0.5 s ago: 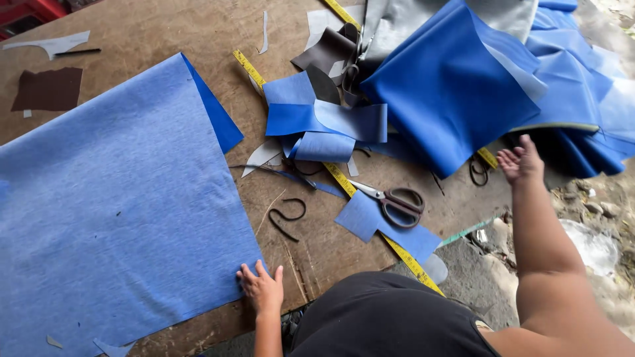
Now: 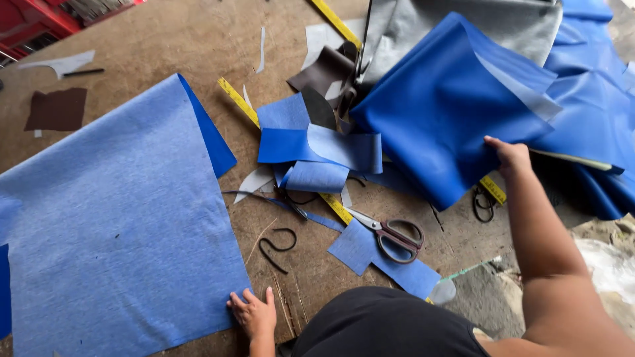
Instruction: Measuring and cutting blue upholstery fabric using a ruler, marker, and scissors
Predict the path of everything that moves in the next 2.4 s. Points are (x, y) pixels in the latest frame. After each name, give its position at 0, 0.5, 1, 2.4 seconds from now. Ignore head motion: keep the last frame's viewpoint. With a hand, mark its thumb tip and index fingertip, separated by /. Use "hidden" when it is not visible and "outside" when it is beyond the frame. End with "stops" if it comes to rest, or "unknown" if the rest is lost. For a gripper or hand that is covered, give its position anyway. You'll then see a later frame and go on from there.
folded glossy blue vinyl piece: (454, 107) (450, 100) (510, 19) (344, 33)
silver-grey fabric piece: (466, 22) (466, 22) (466, 22) (411, 49)
left hand: (270, 287)/(245, 289) (270, 283)/(244, 289) (270, 282)/(244, 289) (266, 270)/(242, 273)
right hand: (482, 135)/(492, 141) (384, 159)/(394, 127) (471, 27)/(466, 21) (301, 71)/(301, 55)

